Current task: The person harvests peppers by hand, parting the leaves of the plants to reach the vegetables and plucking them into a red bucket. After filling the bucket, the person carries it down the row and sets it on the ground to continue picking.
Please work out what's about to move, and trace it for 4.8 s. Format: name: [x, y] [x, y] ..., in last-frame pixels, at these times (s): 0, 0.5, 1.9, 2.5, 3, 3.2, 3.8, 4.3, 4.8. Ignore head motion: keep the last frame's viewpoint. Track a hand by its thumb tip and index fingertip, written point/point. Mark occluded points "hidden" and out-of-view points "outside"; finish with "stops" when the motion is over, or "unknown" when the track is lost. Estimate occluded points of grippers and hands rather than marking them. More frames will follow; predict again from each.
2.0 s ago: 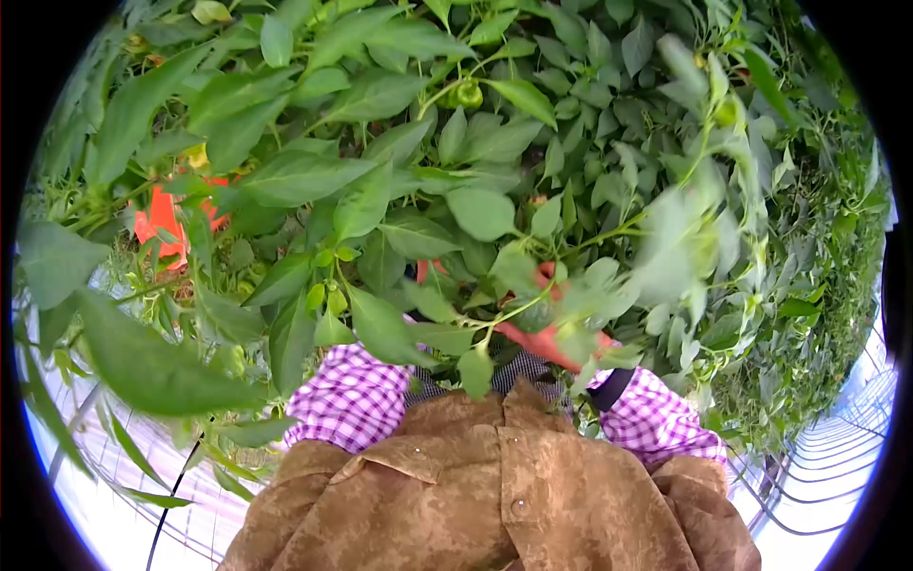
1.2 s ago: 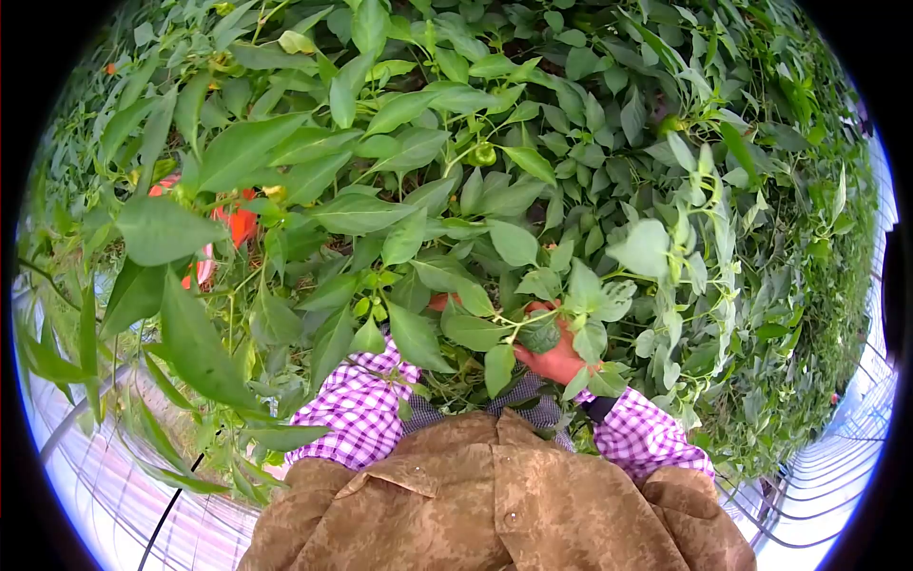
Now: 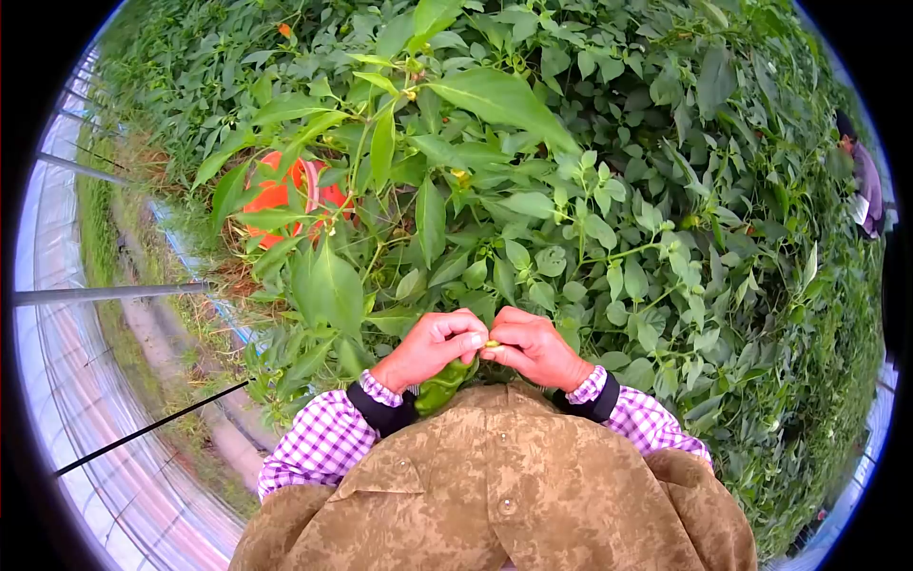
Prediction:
green pepper: [442, 385] [239, 362] hidden hidden hidden hidden hidden hidden hidden
left hand: [482, 335]/[484, 345] [175, 304]/[179, 293] [432, 338]/[436, 329] [503, 274]/[510, 264] [493, 242]/[521, 238] [505, 246]/[521, 237] [546, 300]/[559, 287] [579, 290]/[598, 288] [631, 274]/[635, 273]
right hand: [487, 354]/[492, 344] [562, 269]/[556, 273] [725, 267]/[736, 253] [513, 304]/[512, 290] [583, 343]/[596, 330] [571, 344]/[584, 325] [511, 366]/[511, 356] [595, 368]/[597, 369] [554, 256]/[558, 243]

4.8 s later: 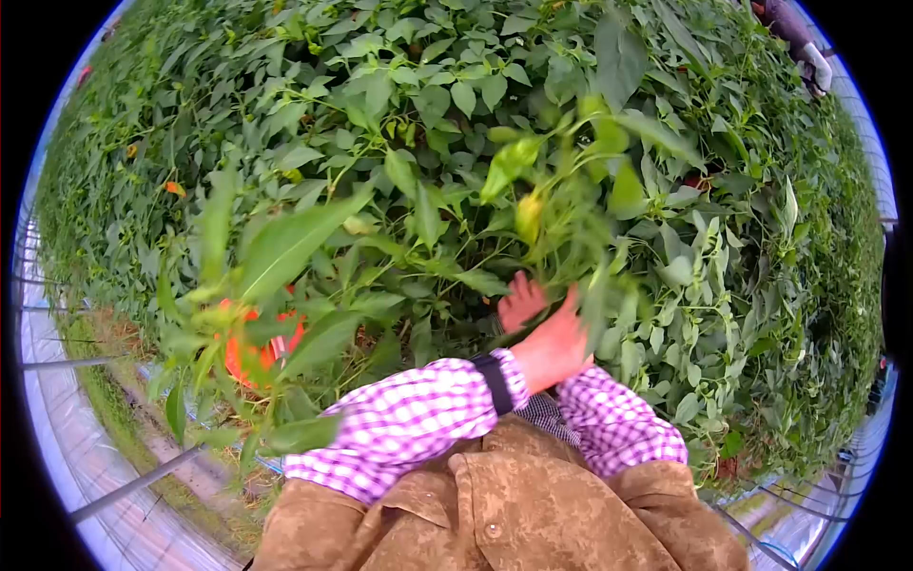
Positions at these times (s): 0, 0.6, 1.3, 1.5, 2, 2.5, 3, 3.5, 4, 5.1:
left hand: [580, 331]/[586, 326] [402, 311]/[404, 283] [374, 328]/[375, 306] [379, 331]/[377, 309] [391, 309]/[375, 291] [391, 287]/[377, 269] [394, 248]/[394, 239] [434, 216]/[433, 202] [309, 238]/[321, 237] [289, 260]/[304, 258]
right hand: [504, 311]/[504, 293] [580, 305]/[576, 295] [594, 315]/[593, 302] [572, 316]/[574, 303] [464, 217]/[468, 218] [465, 214]/[465, 212] [432, 237]/[428, 229] [411, 270]/[411, 256] [516, 258]/[514, 253] [621, 221]/[619, 217]

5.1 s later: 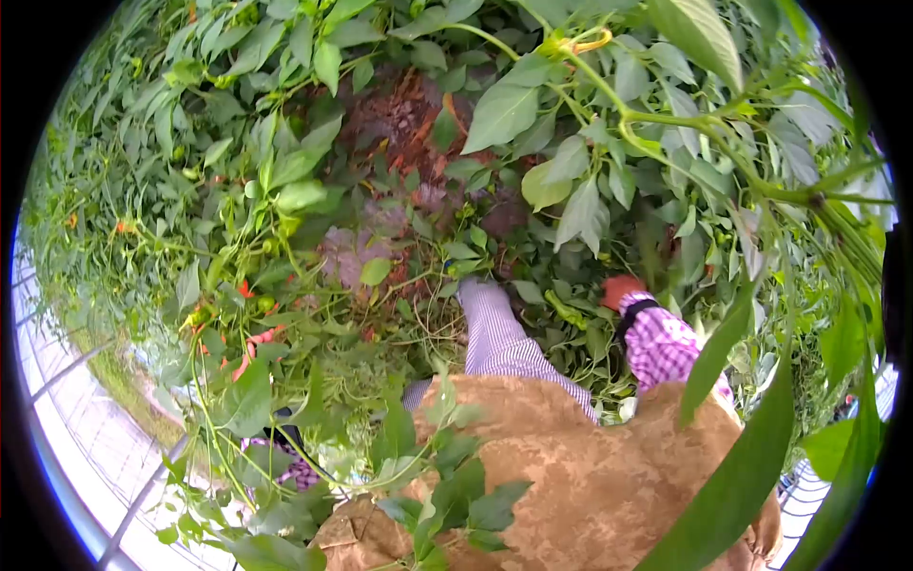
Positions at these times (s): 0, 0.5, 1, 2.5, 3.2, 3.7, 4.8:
green pepper: hidden hidden hidden [562, 225] [456, 210] [85, 369] hidden
left hand: [243, 338]/[257, 333] [245, 357]/[256, 354] [246, 363]/[256, 362] [250, 357]/[260, 356] [261, 367]/[272, 352] [255, 393]/[265, 373] [228, 372]/[236, 365]
right hand: [600, 295]/[602, 284] [597, 320]/[602, 302] [561, 241]/[563, 243] [579, 236]/[589, 233] [500, 220]/[500, 216] [103, 369]/[107, 353] [537, 299]/[548, 290]

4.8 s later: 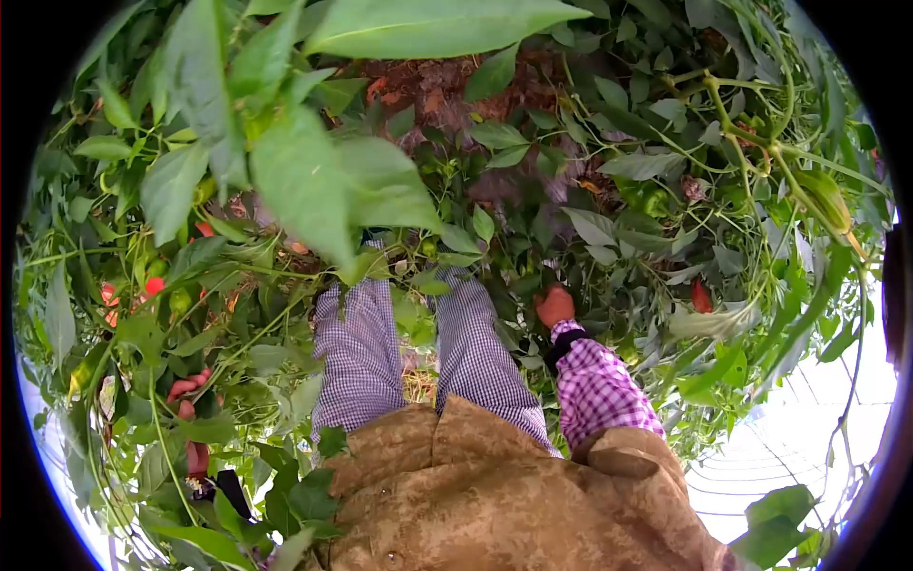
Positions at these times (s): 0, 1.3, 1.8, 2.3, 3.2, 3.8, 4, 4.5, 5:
left hand: [186, 401]/[192, 384] [289, 426]/[305, 420] [490, 362]/[509, 338] [473, 299]/[497, 294] [476, 326]/[494, 317] [498, 356]/[488, 352] [528, 376]/[527, 352] [510, 379]/[514, 357] [409, 237]/[407, 208]
right hand: [531, 298]/[542, 289] [537, 372]/[535, 360] [546, 383]/[542, 374] [537, 380]/[539, 363] [518, 352]/[521, 347] [541, 355]/[542, 337] [534, 367]/[533, 348] [531, 383]/[532, 363] [615, 229]/[612, 209]

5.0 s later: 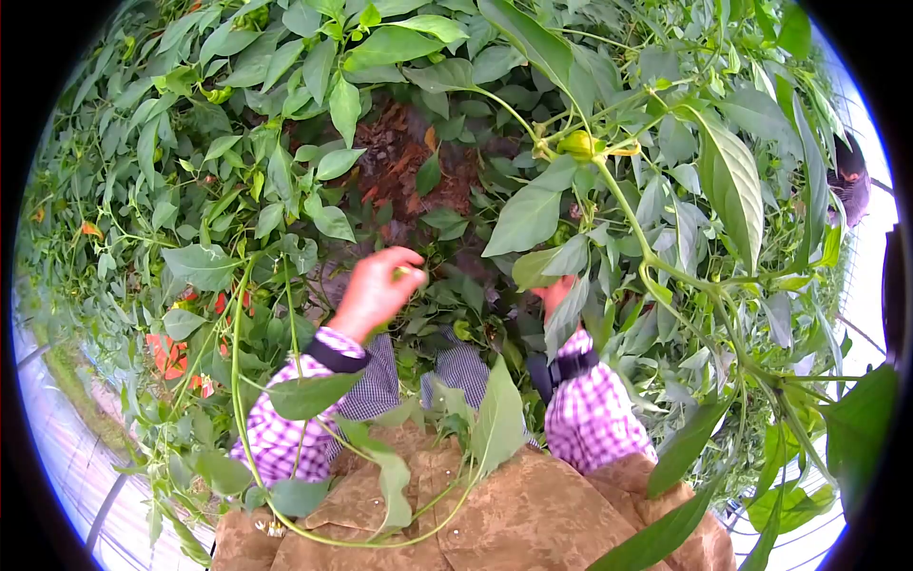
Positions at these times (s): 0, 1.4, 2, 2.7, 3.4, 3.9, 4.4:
bunch of green peppers: hidden hidden hidden [326, 392] [148, 465] hidden hidden
left hand: [419, 276]/[416, 261] [494, 282]/[494, 275] [483, 276]/[480, 271] [285, 317]/[308, 313] [121, 478]/[125, 474] [95, 430]/[94, 423] [265, 483]/[253, 442]
right hand: [548, 267]/[545, 256] [525, 269]/[519, 263] [494, 269]/[488, 260] [558, 214]/[550, 210] [551, 240]/[544, 232] [562, 258]/[564, 248] [499, 251]/[499, 218]

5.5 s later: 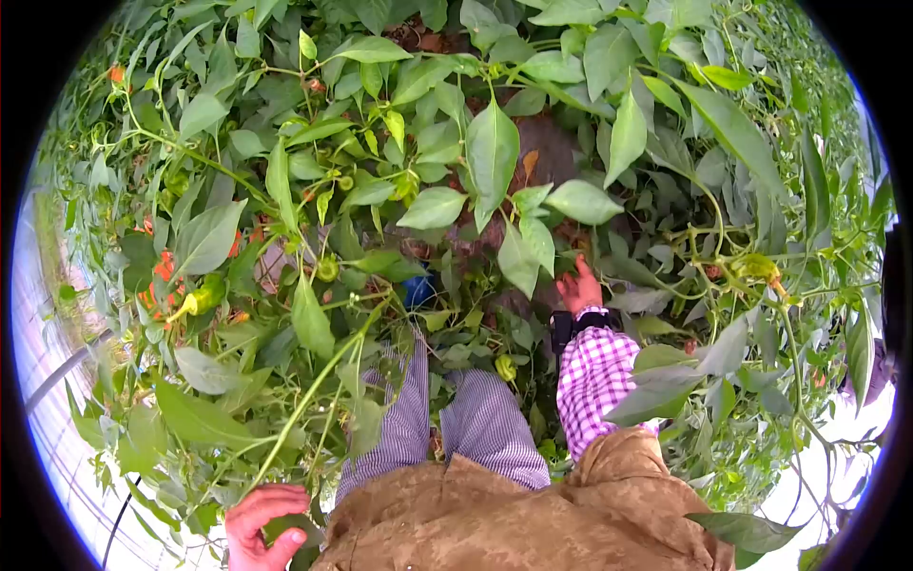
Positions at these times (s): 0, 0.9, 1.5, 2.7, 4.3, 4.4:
leafy pepper sprig: hidden [677, 386] [659, 443] outside hidden hidden
left hand: [311, 532]/[307, 507] [299, 543]/[293, 516] [285, 535]/[285, 505] [593, 560]/[585, 537] [751, 393]/[765, 380] [776, 330]/[803, 307]
right hand: [579, 252]/[575, 258] [668, 330]/[653, 337] [638, 402]/[635, 398] [633, 552]/[622, 540] [769, 394]/[775, 385] [767, 368]/[784, 361]

